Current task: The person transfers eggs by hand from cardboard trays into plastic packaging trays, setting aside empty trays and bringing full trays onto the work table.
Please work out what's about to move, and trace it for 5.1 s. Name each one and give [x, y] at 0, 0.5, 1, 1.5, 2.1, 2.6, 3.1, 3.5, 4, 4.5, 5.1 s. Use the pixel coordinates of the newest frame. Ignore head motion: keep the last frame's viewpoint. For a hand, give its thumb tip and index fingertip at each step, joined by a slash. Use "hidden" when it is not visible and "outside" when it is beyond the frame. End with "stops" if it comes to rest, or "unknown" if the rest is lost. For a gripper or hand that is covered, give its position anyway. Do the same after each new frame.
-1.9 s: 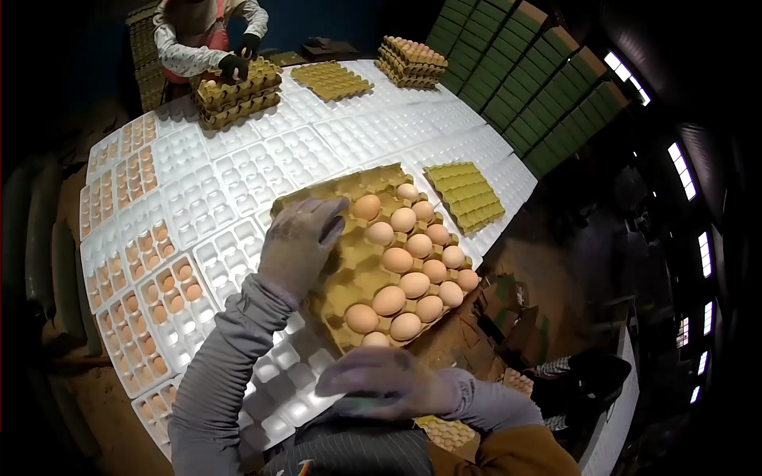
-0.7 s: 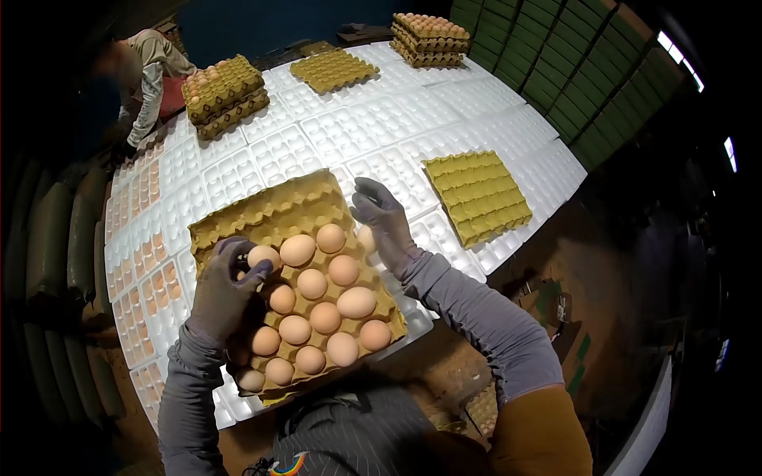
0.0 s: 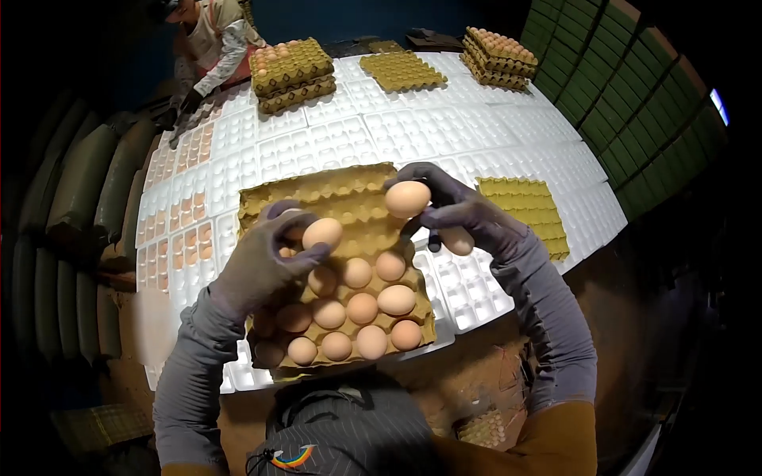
handful of eggs: [312, 234] [175, 344] [165, 276] [168, 285] hidden hidden hidden hidden hidden hidden hidden
handful of eggs: [423, 212] [385, 254] [187, 268] [186, 274] hidden hidden hidden hidden hidden hidden hidden
handful of eggs: hidden hidden hidden hidden [220, 320] [243, 324] [197, 312] [231, 335] [293, 254] [174, 336] [162, 328]
handful of eggs: hidden hidden hidden hidden [260, 290] [282, 305] [324, 269] [356, 251] [415, 284] [197, 386] [180, 317]
left hand: [318, 250]/[309, 224] [178, 347]/[175, 334] [172, 286]/[168, 275] [174, 282]/[167, 267] [186, 275]/[183, 263] [255, 326]/[252, 296] [210, 313]/[224, 304] [253, 342]/[254, 314] [329, 291]/[315, 273] [182, 339]/[193, 318] [177, 342]/[173, 326]
right hand: [411, 230]/[397, 200] [381, 268]/[387, 238] [184, 272]/[192, 265] [187, 275]/[184, 262] [213, 374]/[198, 351] [275, 332]/[280, 304] [324, 284]/[322, 253] [361, 287]/[360, 254] [406, 312]/[413, 250] [206, 384]/[215, 359] [190, 329]/[179, 320]

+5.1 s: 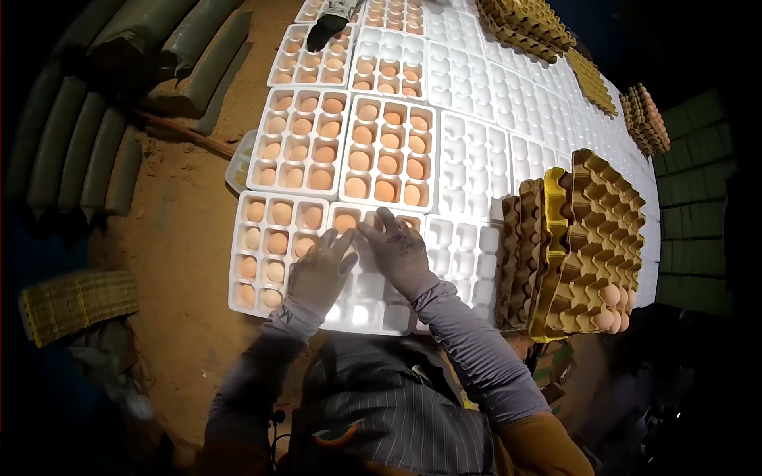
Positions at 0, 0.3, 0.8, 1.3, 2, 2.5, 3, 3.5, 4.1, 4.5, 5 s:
brown cardboard egg tray: [601, 238] [601, 238] [601, 238] [601, 238] [601, 238] [601, 238] [601, 238] [601, 238] [601, 238] [601, 238] [656, 250]
handful of eggs: [339, 232] [355, 231] hidden hidden hidden hidden hidden hidden hidden hidden hidden
handful of eggs: [387, 226] [405, 232] hidden hidden hidden hidden hidden hidden hidden hidden hidden
handful of eggs: hidden hidden [630, 314] [628, 303] [638, 323] [620, 303] [622, 301] [323, 294] [352, 296] hidden hidden
handful of eggs: hidden hidden [652, 311] [663, 295] [669, 306] [649, 322] [653, 338] [424, 305] [397, 300] hidden hidden
left hand: [350, 258]/[350, 232] [381, 249]/[375, 218] [612, 316]/[623, 293] [618, 307]/[632, 282] [634, 330]/[637, 313] [613, 326]/[616, 312] [621, 309]/[622, 292] [344, 308]/[327, 284] [377, 308]/[357, 280] [513, 297]/[521, 258] [657, 319]/[661, 271]
right hand: [382, 244]/[368, 225] [394, 263]/[393, 230] [562, 381]/[575, 367] [655, 302]/[654, 280] [658, 317]/[660, 286] [635, 332]/[643, 309] [661, 350]/[658, 322] [419, 323]/[422, 295] [392, 319]/[389, 295] [637, 304]/[652, 292] [663, 292]/[663, 280]

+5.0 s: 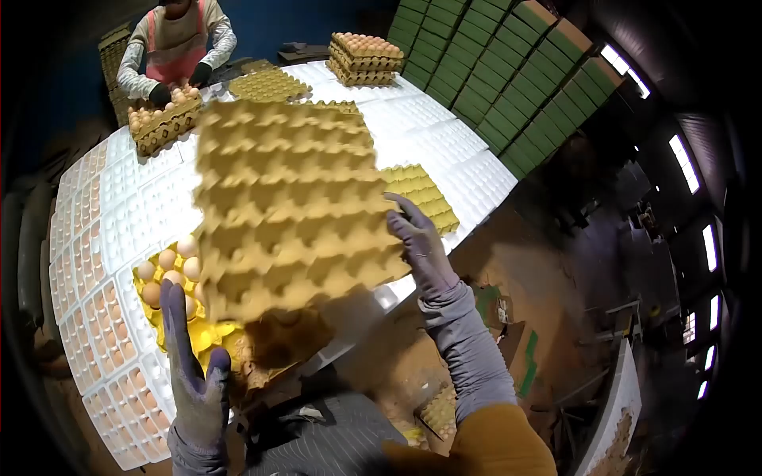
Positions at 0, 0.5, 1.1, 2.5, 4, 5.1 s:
brown cardboard egg tray: [298, 205] [408, 200] [403, 194] stops
handful of eggs: hidden [169, 257] [153, 279] [147, 346] [187, 425] hidden
handful of eggs: hidden [216, 230] [216, 230] [198, 221] [192, 404] hidden
left hand: [219, 348]/[171, 290] [162, 341]/[133, 318] [142, 282]/[139, 261] [107, 338]/[144, 328] [198, 429]/[190, 412] [171, 320]/[161, 295]
right hand: [393, 218]/[387, 202] [414, 230]/[427, 230] [310, 210]/[306, 195] [179, 206]/[165, 214] [187, 428]/[175, 416] [182, 330]/[164, 310]

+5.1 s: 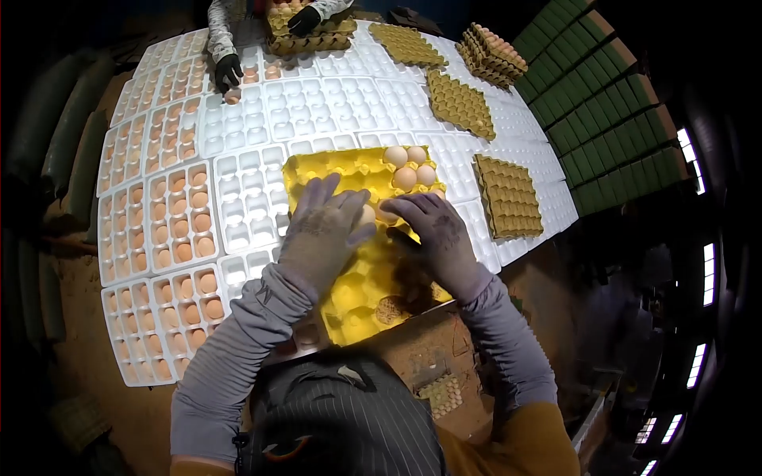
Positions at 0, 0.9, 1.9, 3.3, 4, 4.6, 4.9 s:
handful of eggs: [363, 217] [397, 156] [304, 181] hidden hidden hidden hidden
handful of eggs: [416, 156] [431, 148] [474, 174] hidden hidden hidden hidden
brown egg: [436, 201] [436, 201] [436, 201] [436, 201] [443, 203] [366, 226] [255, 270]
handful of eggs: hidden [446, 227] [446, 227] [446, 227] [446, 227] [487, 204] [456, 253]
left hand: [364, 227]/[357, 197] [408, 155]/[388, 148] [315, 182]/[291, 179] [280, 229]/[265, 201] [448, 204]/[444, 201] [372, 230]/[343, 209] [254, 279]/[234, 261]
right hand: [385, 241]/[377, 215] [431, 150]/[422, 141] [470, 170]/[441, 168] [454, 219]/[447, 194] [466, 214]/[463, 200] [496, 204]/[478, 201] [464, 263]/[462, 241]

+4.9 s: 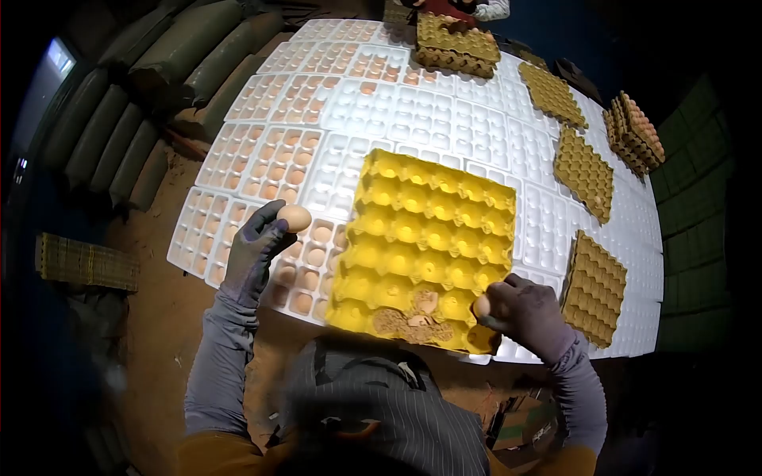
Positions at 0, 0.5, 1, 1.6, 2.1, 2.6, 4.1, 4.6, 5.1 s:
bright yellow egg tray: [426, 250] [426, 250] [426, 250] [526, 385] [434, 423] [400, 437] hidden hidden hidden
pale olive cardboard egg tray: hidden hidden hidden [441, 280] [391, 216] [399, 227] [424, 261] stops
brown egg: [293, 219] [312, 198] [323, 196] hidden hidden hidden hidden hidden hidden
handful of eggs: [483, 306] [321, 193] hidden hidden hidden hidden hidden hidden hidden
handful of eggs: hidden hidden hidden hidden hidden hidden [373, 203] [367, 229] [289, 235]
handful of eggs: hidden hidden hidden hidden hidden hidden [406, 189] [403, 216] [393, 239]
left hand: [283, 222]/[283, 205] [312, 203]/[316, 187] [312, 205]/[318, 190] [402, 268]/[411, 225] [311, 255]/[308, 242] [322, 264]/[322, 265] [374, 210]/[375, 186] [358, 236]/[366, 216] [296, 242]/[288, 224]
right hand: [484, 320]/[495, 297] [320, 195]/[321, 186] [415, 159]/[432, 135] [541, 434]/[552, 414] [418, 449]/[425, 452] [416, 335]/[419, 339] [407, 192]/[399, 172] [400, 213]/[407, 203] [399, 239]/[404, 222]

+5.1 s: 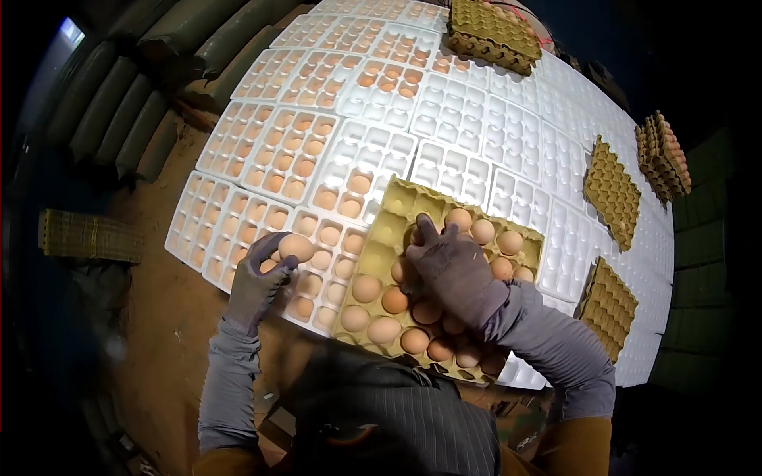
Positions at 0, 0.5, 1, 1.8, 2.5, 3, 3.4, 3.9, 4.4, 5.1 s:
handful of eggs: [289, 251] [328, 162] [327, 166] hidden hidden hidden hidden hidden hidden hidden
handful of eggs: [407, 268] [389, 156] [391, 161] [378, 163] [378, 163] hidden hidden hidden hidden hidden
handful of eggs: hidden hidden hidden hidden [460, 219] [475, 225] [458, 253] [435, 238] [507, 244] [338, 120]
handful of eggs: hidden hidden hidden hidden [493, 230] [527, 226] [489, 264] [520, 243] [578, 295] [417, 135]
left hand: [297, 263]/[289, 238] [327, 175]/[327, 157] [363, 198]/[364, 175] [369, 225]/[372, 201] [365, 194]/[370, 176] [474, 223]/[483, 198] [470, 259]/[479, 230] [457, 230]/[454, 227] [508, 278]/[516, 254] [345, 137]/[341, 119]
right hand: [415, 272]/[423, 250] [387, 173]/[395, 156] [389, 165]/[384, 158] [407, 164]/[413, 186] [484, 167]/[483, 167] [528, 234]/[525, 214] [487, 275]/[494, 264] [519, 263]/[526, 241] [594, 293]/[566, 274] [415, 148]/[429, 140]

